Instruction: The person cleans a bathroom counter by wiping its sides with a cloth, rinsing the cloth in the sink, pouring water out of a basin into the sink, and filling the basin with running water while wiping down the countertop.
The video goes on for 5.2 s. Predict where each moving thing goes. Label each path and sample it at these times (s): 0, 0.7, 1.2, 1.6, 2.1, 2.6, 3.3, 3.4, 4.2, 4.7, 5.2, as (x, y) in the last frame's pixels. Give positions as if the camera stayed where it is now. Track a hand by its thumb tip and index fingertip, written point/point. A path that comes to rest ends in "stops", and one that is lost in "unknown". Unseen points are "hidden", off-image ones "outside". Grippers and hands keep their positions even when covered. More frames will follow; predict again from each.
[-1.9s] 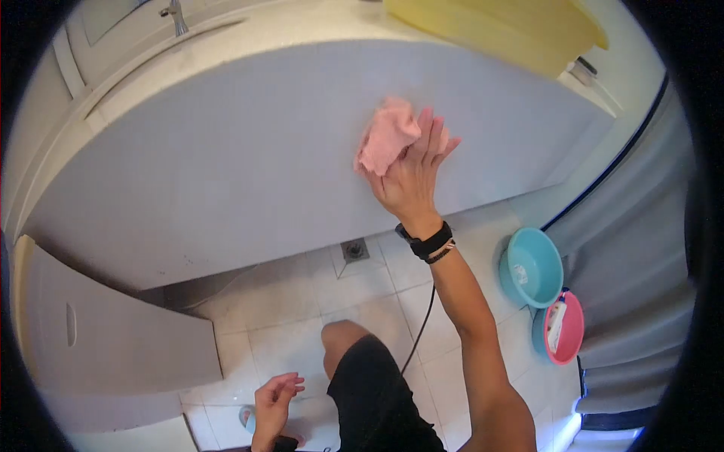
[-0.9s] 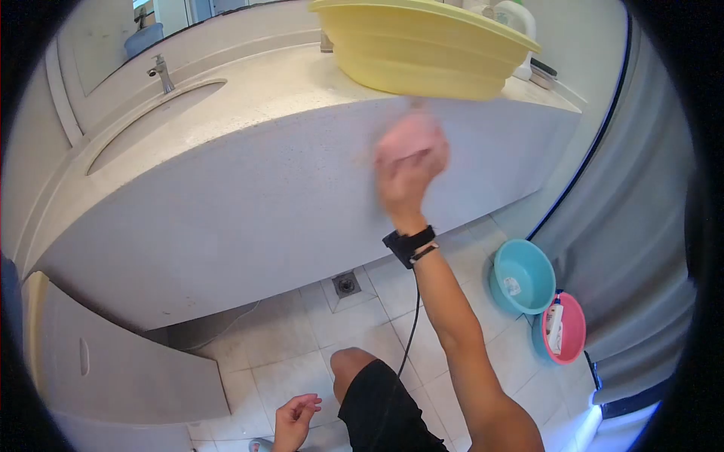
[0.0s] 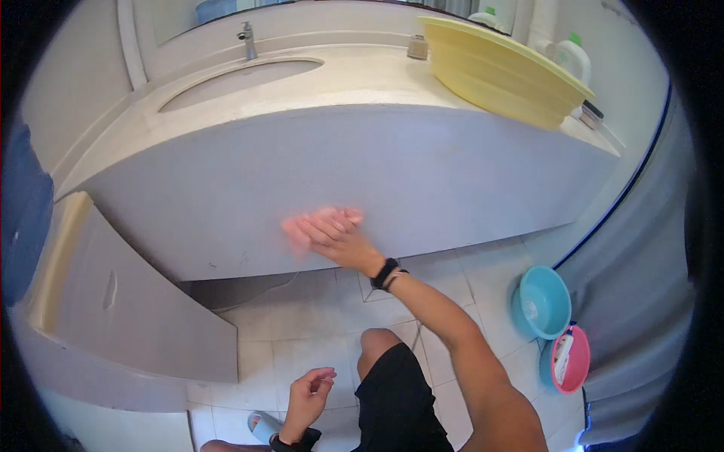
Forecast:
pink cloth: (320, 227) (406, 218) (395, 253) (394, 108) (361, 234) (367, 265) (305, 86) (307, 112) (329, 252) (268, 110) (320, 267)
left hand: (330, 378)/(332, 369) (322, 380)/(324, 371) (317, 382)/(321, 373) (333, 374)/(336, 363) (321, 377)/(323, 368) (313, 386)/(314, 376) (314, 375)/(315, 365) (311, 376)/(312, 366) (320, 384)/(320, 374) (316, 377)/(318, 368) (314, 389)/(316, 380)
right hand: (316, 246)/(304, 234) (394, 230)/(395, 223) (394, 263)/(392, 261) (372, 131)/(387, 92) (358, 248)/(351, 247) (363, 278)/(356, 274) (301, 109)/(299, 83) (300, 129)/(291, 115) (333, 264)/(320, 261) (260, 133)/(259, 114) (321, 278)/(309, 277)

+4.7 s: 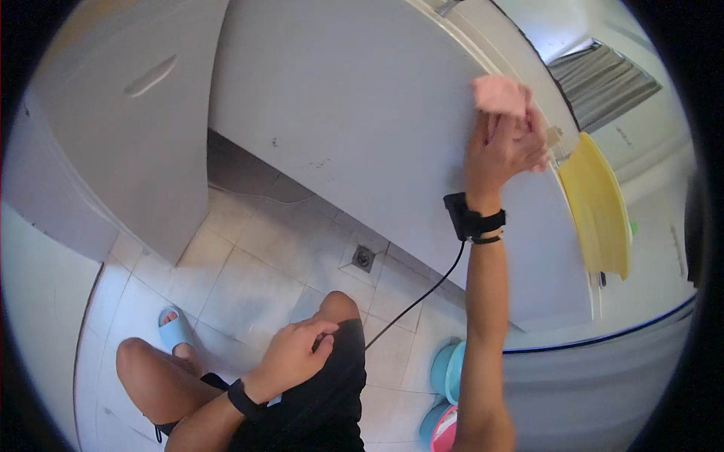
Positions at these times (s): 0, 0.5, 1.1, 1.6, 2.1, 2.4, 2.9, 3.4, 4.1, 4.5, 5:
pink cloth: (507, 107) (359, 224) (471, 50) (328, 199) outside (300, 133) (279, 88) outside (248, 144) outside (295, 182)
left hand: (332, 338)/(334, 328) (316, 347)/(320, 337) (326, 336)/(330, 326) (325, 349)/(329, 338) (343, 346)/(348, 332) (326, 335)/(332, 321) (315, 333)/(319, 319) (316, 326)/(320, 315) (312, 339)/(319, 329) (331, 334)/(339, 320) (338, 353)/(342, 341)
right hand: (478, 108)/(498, 100) (349, 233)/(342, 226) (431, 50)/(453, 26) (317, 210)/(313, 204) outside (292, 143)/(289, 134) (277, 98)/(270, 82) (255, 7)/outside (251, 157)/(233, 141) outside (300, 191)/(284, 172)

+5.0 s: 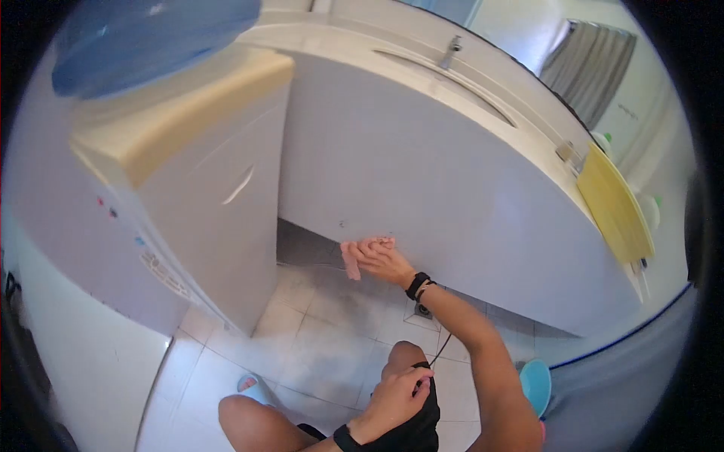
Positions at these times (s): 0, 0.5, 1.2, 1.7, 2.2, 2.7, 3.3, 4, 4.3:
pink cloth: (364, 253) (399, 156) (517, 146) (421, 282) (535, 214) (445, 289) (544, 244) (596, 229) (505, 287)
left hand: (429, 383)/(430, 374) (430, 378)/(432, 368) (435, 374)/(435, 369) (434, 392)/(435, 386) (427, 383)/(428, 377) (422, 393)/(422, 387) (422, 388)/(423, 383) (417, 395)/(417, 389) (423, 391)/(422, 386)
right hand: (369, 260)/(354, 247) (381, 170)/(382, 150) (493, 159)/(499, 143) (423, 291)/(421, 288) (511, 217)/(532, 204) (443, 300)/(443, 298) (531, 242)/(545, 237) (579, 236)/(595, 228) (492, 292)/(498, 283)

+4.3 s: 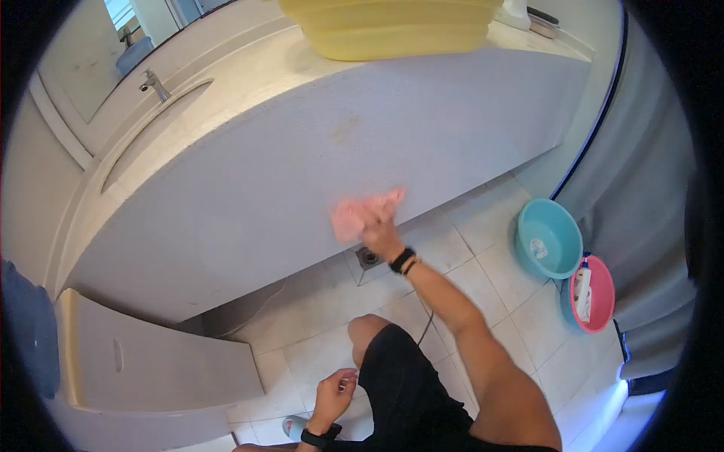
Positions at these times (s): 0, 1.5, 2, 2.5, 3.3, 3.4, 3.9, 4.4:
pink cloth: (364, 212) (471, 82) (438, 133) (464, 84) (495, 94) (481, 106) (457, 201) (450, 176)
left hand: (354, 378)/(355, 371) (365, 379)/(368, 371) (364, 348)/(365, 337) (373, 285)/(376, 283) (365, 230)/(349, 229) (376, 234)/(359, 235) (407, 263)/(394, 261) (415, 252)/(403, 250)
right hand: (355, 230)/(348, 219) (460, 78)/(463, 72) (439, 126)/(460, 128) (462, 92)/(458, 78) (480, 85)/(499, 71) (469, 108)/(481, 89) (458, 218)/(446, 217) (438, 186)/(434, 175)

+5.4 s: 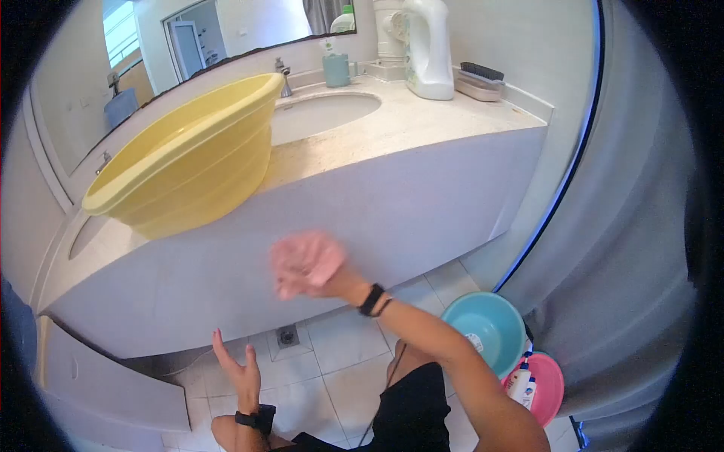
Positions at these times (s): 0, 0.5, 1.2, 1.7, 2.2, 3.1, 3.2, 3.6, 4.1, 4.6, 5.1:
pink cloth: (308, 262) (405, 144) (343, 126) (493, 124) (515, 186) (513, 179) (532, 149) (488, 237) (530, 180) (522, 155) (484, 220)
left hand: (247, 349)/(219, 331) (248, 309)/(202, 289) (245, 312)/(206, 284) (255, 304)/(218, 285) (259, 309)/(217, 283) (263, 307)/(222, 285) (260, 308)/(220, 287) (240, 311)/(207, 287) (261, 309)/(218, 285) (259, 309)/(215, 284) (248, 314)/(215, 285)
right hand: (290, 278)/(283, 250) (356, 148)/(366, 140) (319, 132)/(331, 131) (482, 130)/(480, 117) (506, 182)/(514, 174) (509, 160)/(512, 158) (525, 134)/(530, 133) (483, 228)/(480, 229) (524, 167)/(527, 167) (513, 135)/(516, 130) (474, 213)/(493, 214)

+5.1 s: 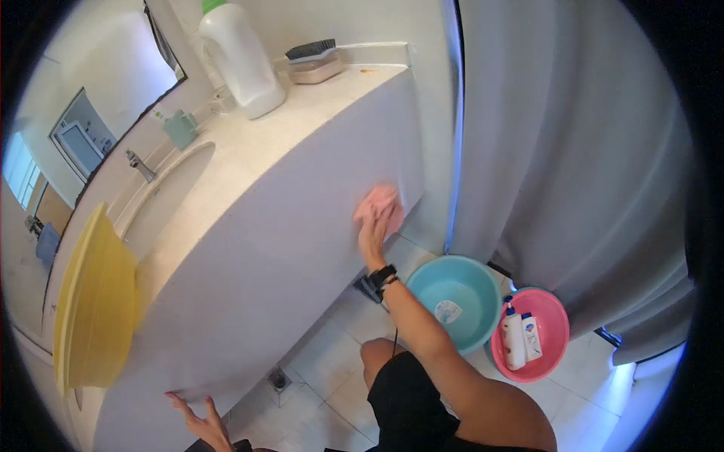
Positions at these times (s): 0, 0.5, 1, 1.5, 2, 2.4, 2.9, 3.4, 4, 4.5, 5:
pink cloth: (380, 208) (363, 134) (373, 249) (373, 153) (356, 174) (349, 189) (350, 241) (323, 279) (264, 188) (302, 308) (278, 279)
right hand: (363, 208)/(389, 194) (330, 123)/(351, 113) (363, 249)/(371, 239) (344, 158)/(359, 132) (312, 176)/(327, 151) (316, 200)/(331, 180) (323, 246)/(333, 229) (298, 297)/(300, 283) (231, 214)/(226, 184) (282, 325)/(280, 309) (251, 303)/(248, 281)

